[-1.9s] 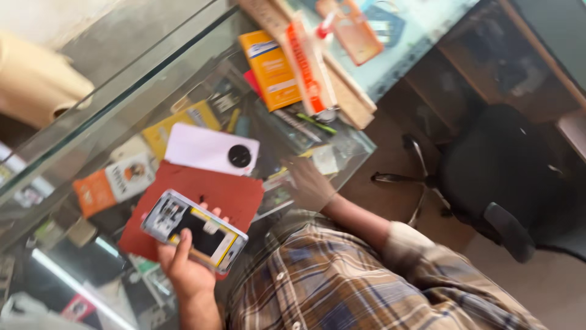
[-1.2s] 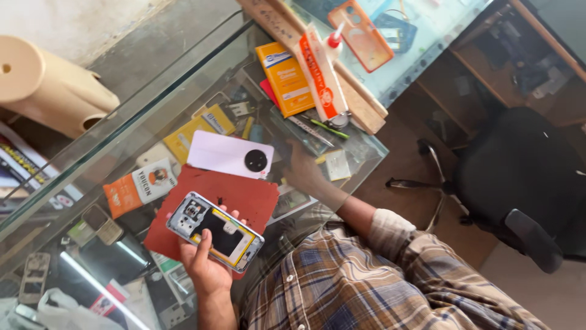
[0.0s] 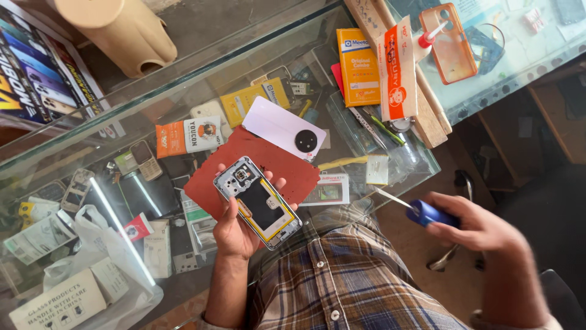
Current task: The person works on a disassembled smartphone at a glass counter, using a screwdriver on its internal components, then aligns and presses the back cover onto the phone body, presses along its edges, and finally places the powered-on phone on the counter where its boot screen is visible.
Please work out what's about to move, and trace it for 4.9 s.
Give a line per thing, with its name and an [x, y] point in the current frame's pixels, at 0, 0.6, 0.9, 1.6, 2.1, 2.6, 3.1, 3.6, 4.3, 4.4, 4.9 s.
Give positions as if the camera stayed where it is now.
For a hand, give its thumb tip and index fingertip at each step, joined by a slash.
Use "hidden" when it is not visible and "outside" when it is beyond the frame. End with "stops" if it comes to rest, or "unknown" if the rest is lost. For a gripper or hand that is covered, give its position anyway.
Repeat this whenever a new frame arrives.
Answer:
opened smartphone body: [257, 203] [271, 222] [276, 222] [280, 223] [283, 225] [286, 228] [287, 227] [292, 227] stops
blue-handled screwdriver: [421, 211] [333, 202] [332, 202] [332, 200] [344, 186] [351, 180] [350, 180] [347, 183] [347, 182] [346, 187] [342, 187]
left hand: [228, 200]/[228, 163] [260, 199]/[246, 182] [266, 200]/[255, 182] [272, 201]/[264, 182] [279, 199]/[275, 179] [287, 200]/[283, 182] [288, 201]/[285, 181] [297, 202]/[295, 182] [297, 202]/[295, 176] [297, 202]/[296, 178] [302, 204]/[301, 183]
right hand: [429, 231]/[418, 213] [342, 219]/[331, 184] [341, 218]/[330, 183] [339, 215]/[332, 182] [351, 198]/[343, 167] [363, 191]/[351, 161] [364, 190]/[350, 160] [358, 195]/[345, 164] [359, 192]/[346, 161] [358, 198]/[346, 165] [354, 200]/[342, 167]

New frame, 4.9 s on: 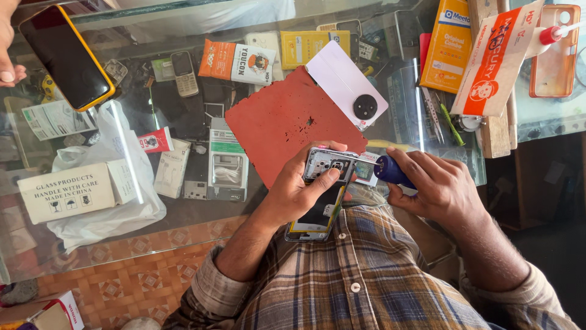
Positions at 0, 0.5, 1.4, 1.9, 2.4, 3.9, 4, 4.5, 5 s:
opened smartphone body: [320, 194] [320, 195] [326, 195] [337, 217] [361, 216] [327, 215] [327, 211] [327, 198] [328, 191]
blue-handled screwdriver: [383, 168] [386, 168] [379, 170] [390, 191] [412, 176] [379, 183] [377, 181] [386, 160] [391, 151]
left hand: [337, 172]/[344, 150] [337, 173]/[344, 150] [344, 172]/[348, 149] [356, 195]/[362, 171] [378, 192]/[381, 167] [341, 191]/[345, 165] [341, 182]/[347, 159] [344, 170]/[352, 148] [346, 165]/[357, 143]
right hand: [390, 185]/[392, 147] [397, 185]/[395, 146] [390, 187]/[390, 148] [400, 207]/[403, 171] [423, 193]/[423, 155] [388, 198]/[385, 163] [388, 195]/[384, 160] [398, 174]/[395, 139] [401, 168]/[398, 130]

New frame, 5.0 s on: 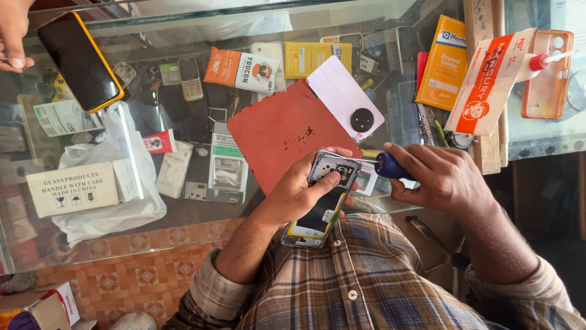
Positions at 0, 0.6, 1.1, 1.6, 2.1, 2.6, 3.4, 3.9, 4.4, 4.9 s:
opened smartphone body: [320, 200] [324, 204] [322, 203] [321, 200] [289, 150] [271, 143] [285, 152] [299, 158] [316, 170] [332, 170]
blue-handled screwdriver: [382, 164] [397, 160] [389, 162] [389, 158] [357, 202] [357, 207] [372, 186] [375, 182] [392, 187] [397, 199]
left hand: [339, 176]/[350, 155] [350, 185]/[362, 160] [350, 190]/[359, 163] [312, 151]/[360, 158] [228, 125]/[273, 96] [199, 140]/[233, 94] [213, 144]/[253, 103] [247, 133]/[288, 103] [320, 149]/[335, 138] [350, 175]/[347, 142]
right hand: [392, 180]/[389, 144] [416, 169]/[404, 138] [406, 171]/[394, 140] [402, 170]/[395, 137] [365, 220]/[360, 181] [368, 225]/[363, 187] [375, 203]/[380, 170] [377, 199]/[380, 164] [387, 208]/[404, 177] [388, 220]/[413, 188]

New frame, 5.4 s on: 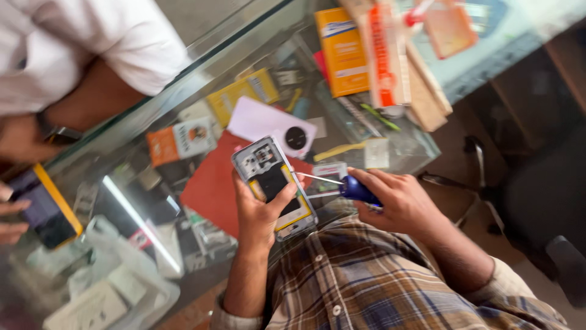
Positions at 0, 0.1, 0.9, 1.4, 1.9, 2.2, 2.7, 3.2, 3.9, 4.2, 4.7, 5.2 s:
opened smartphone body: [274, 189] [270, 189] [273, 196] [275, 199] [251, 201] [251, 203] [253, 204] [257, 195] [255, 190] [251, 191] [234, 180] [259, 176]
blue-handled screwdriver: [348, 187] [346, 184] [335, 166] [341, 165] [472, 229] [389, 183] hidden hidden hidden hidden hidden hidden
lilac phone back cover: [272, 127] [272, 127] [272, 127] [272, 127] [272, 127] [272, 127] [272, 127] [272, 127] [272, 127] [272, 127] [262, 123] [299, 97]
red work mat: [245, 183] [245, 183] [245, 183] [245, 183] [245, 183] [245, 183] [245, 183] [245, 183] [245, 183] [245, 183] [245, 183] [262, 183]
left hand: [294, 186]/[257, 152] [286, 187]/[246, 154] [289, 191]/[249, 161] [291, 200]/[252, 162] [249, 199]/[238, 173] [245, 202]/[247, 176] [252, 198]/[242, 181] [251, 190]/[244, 175] [247, 183]/[242, 170] [245, 183]/[232, 167] [230, 175]/[185, 157] [255, 172]/[212, 150]
right hand: [359, 205]/[351, 167] [358, 200]/[347, 164] [344, 181]/[337, 148] [351, 185]/[346, 150] [484, 246]/[485, 234] [388, 201]/[390, 172] [317, 155]/[318, 139] [308, 162]/[295, 147] [327, 185]/[313, 168] [389, 208]/[384, 202] [307, 151]/[287, 139] [333, 131]/[320, 112]

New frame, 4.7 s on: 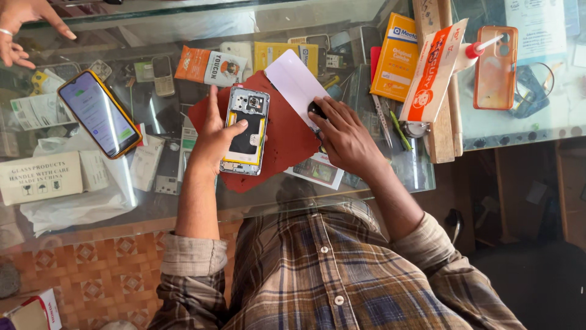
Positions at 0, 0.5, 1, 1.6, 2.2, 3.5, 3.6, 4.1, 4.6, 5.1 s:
opened smartphone body: [244, 131] [268, 140] [267, 154] [276, 157] [264, 149] [269, 137] [272, 140] [284, 148] [286, 151] [287, 152]
lilac phone back cover: [299, 89] [343, 83] [347, 84] [350, 86] [349, 86] [364, 78] [365, 77] [301, 160] [297, 154] [301, 154]
red work mat: [255, 131] [274, 139] [279, 141] [274, 137] stops
left hand: [244, 123]/[210, 88] [268, 133]/[238, 95] [270, 148]/[266, 139] [278, 152]/[269, 138] [265, 141]/[261, 132] [236, 127]/[273, 112] [237, 124]/[285, 120] [282, 147]/[293, 124] [292, 154]/[287, 119] [283, 146]/[287, 120]
right hand: [324, 136]/[312, 115] [354, 130]/[352, 107] [351, 129]/[356, 124] [354, 131]/[358, 130] [347, 141]/[347, 134] [388, 108]/[391, 100] [394, 105]/[395, 97] [325, 147]/[323, 141] [300, 212]/[304, 118] [301, 212]/[299, 130]

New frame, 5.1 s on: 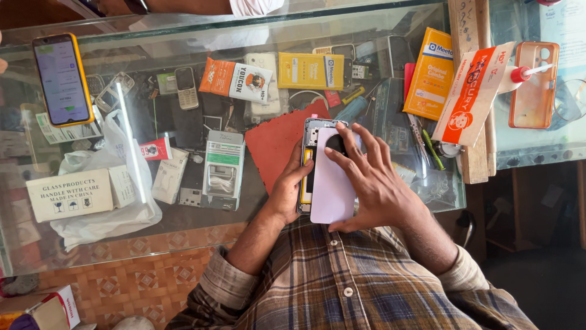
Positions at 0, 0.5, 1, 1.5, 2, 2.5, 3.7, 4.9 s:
opened smartphone body: [313, 166] [327, 168] [333, 176] [343, 186] [335, 187] [333, 191] [329, 185] [316, 168]
lilac phone back cover: [334, 175] [329, 168] [333, 176] [343, 186] [335, 187] [333, 191] [329, 185] [315, 168]
left hand: [310, 161]/[312, 133] [297, 152]/[323, 130] [331, 180]/[334, 153] [340, 195]/[346, 171] [336, 194]/[349, 166] [336, 192]/[353, 168] [328, 180]/[345, 165] [293, 150]/[325, 145]
right hand: [330, 229]/[329, 148] [323, 226]/[316, 153] [344, 180]/[351, 130] [356, 161]/[351, 153] [364, 155]/[347, 146] [364, 150]/[344, 140] [348, 186]/[350, 127] [329, 230]/[315, 170]

